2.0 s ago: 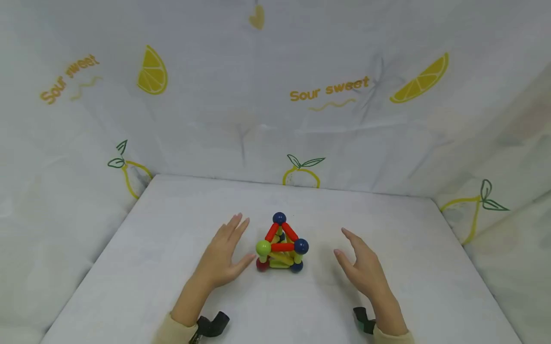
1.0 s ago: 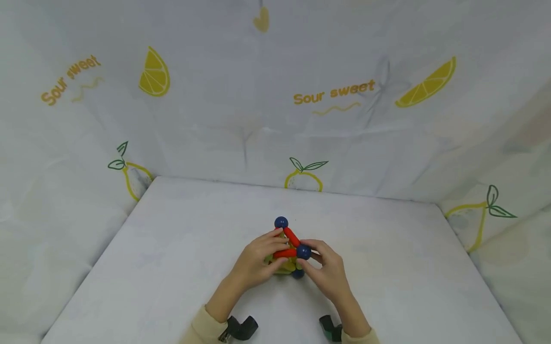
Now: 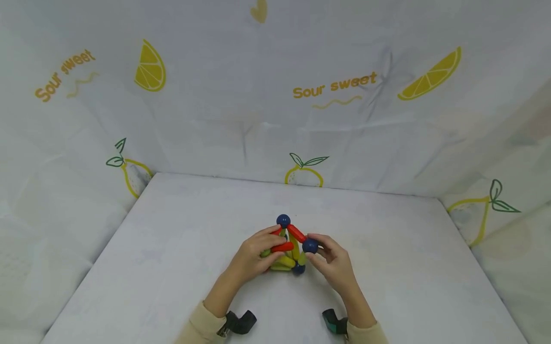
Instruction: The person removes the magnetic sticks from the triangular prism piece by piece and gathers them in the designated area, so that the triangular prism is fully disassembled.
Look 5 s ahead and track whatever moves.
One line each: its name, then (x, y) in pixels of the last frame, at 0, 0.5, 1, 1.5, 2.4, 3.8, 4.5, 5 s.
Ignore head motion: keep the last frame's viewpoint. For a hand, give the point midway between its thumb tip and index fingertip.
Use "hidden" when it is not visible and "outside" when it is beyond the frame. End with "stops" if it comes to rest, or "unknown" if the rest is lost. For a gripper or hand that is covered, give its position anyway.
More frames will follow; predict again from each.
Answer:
blue magnetic ball: (310, 247) (308, 251) (306, 250) (308, 247) (321, 241) (338, 218) stops
right hand: (313, 247) (308, 252) (306, 251) (309, 248) (325, 241) (345, 216) (345, 217) (308, 246)

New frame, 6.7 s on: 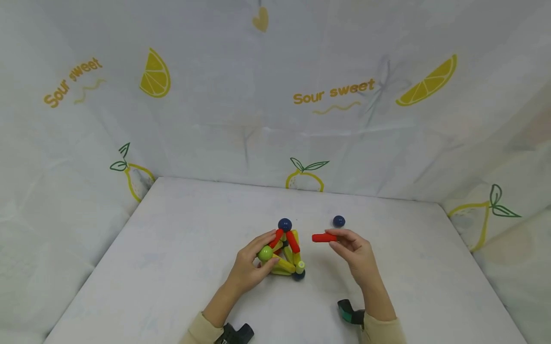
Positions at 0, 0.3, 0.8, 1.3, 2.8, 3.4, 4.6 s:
short red magnetic stick: (325, 238) (357, 234) stops
right hand: (336, 238) (367, 234) (371, 232) (370, 232) (302, 245) (301, 245) (308, 241)

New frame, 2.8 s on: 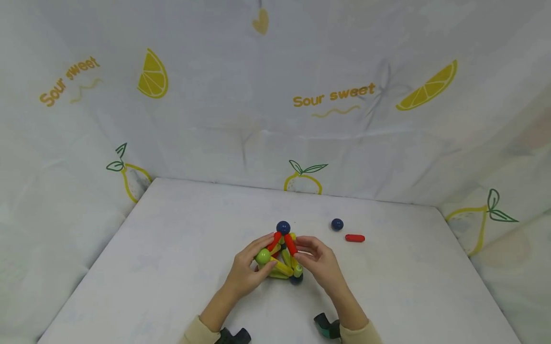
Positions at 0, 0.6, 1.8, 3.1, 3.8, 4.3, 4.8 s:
short red magnetic stick: (291, 245) (292, 245) (296, 244) (360, 247) stops
right hand: (300, 248) (299, 248) (307, 244) (373, 244) (376, 244) (359, 235) (320, 246)

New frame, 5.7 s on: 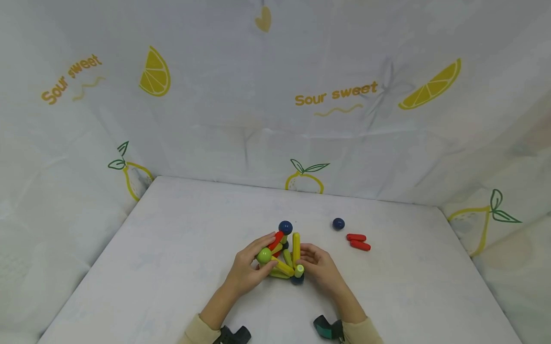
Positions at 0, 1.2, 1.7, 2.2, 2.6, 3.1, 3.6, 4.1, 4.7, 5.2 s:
long yellow magnetic stick: (296, 249) (305, 247) (337, 244) (390, 242) (396, 242) stops
right hand: (301, 254) (310, 249) (348, 243) (401, 243) (409, 242) (412, 241) (418, 239) (371, 231) (304, 268) (301, 269)

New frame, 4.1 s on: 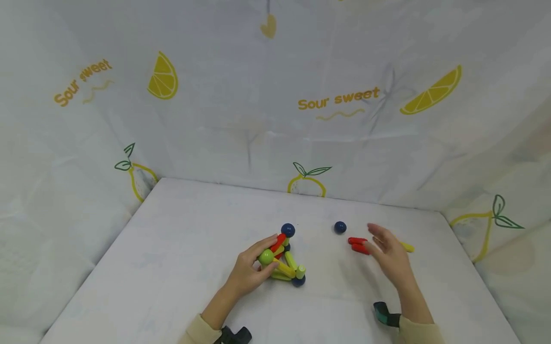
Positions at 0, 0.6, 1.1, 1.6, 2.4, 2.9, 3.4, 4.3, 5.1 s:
magnetic stick prism structure: (281, 263) (280, 262) (280, 262) (280, 262) (280, 262) (280, 262) (280, 262) (271, 259) (277, 273)
short light green magnetic stick: (300, 271) (300, 271) (301, 269) (306, 264) (309, 262) (344, 254) (356, 256) (361, 256) (363, 256)
blue magnetic ball: (288, 230) (288, 230) (288, 230) (288, 230) (288, 230) (288, 230) (288, 230) (287, 232) (301, 252)
right hand: (373, 234) (306, 270) (303, 271) (308, 267) (313, 265) (349, 257) (367, 255) (383, 253) (311, 254)

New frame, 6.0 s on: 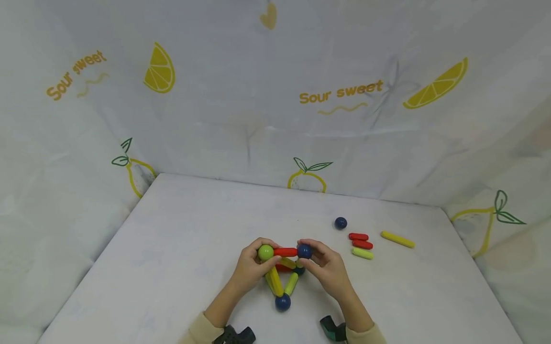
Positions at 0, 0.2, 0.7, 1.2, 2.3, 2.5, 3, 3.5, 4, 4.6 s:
blue magnetic ball: (305, 251) (305, 251) (314, 247) (305, 248) (336, 233) stops
right hand: (306, 252) (307, 251) (316, 245) (307, 247) (342, 231) (340, 231) (340, 232) (343, 232) (321, 245) (301, 266)

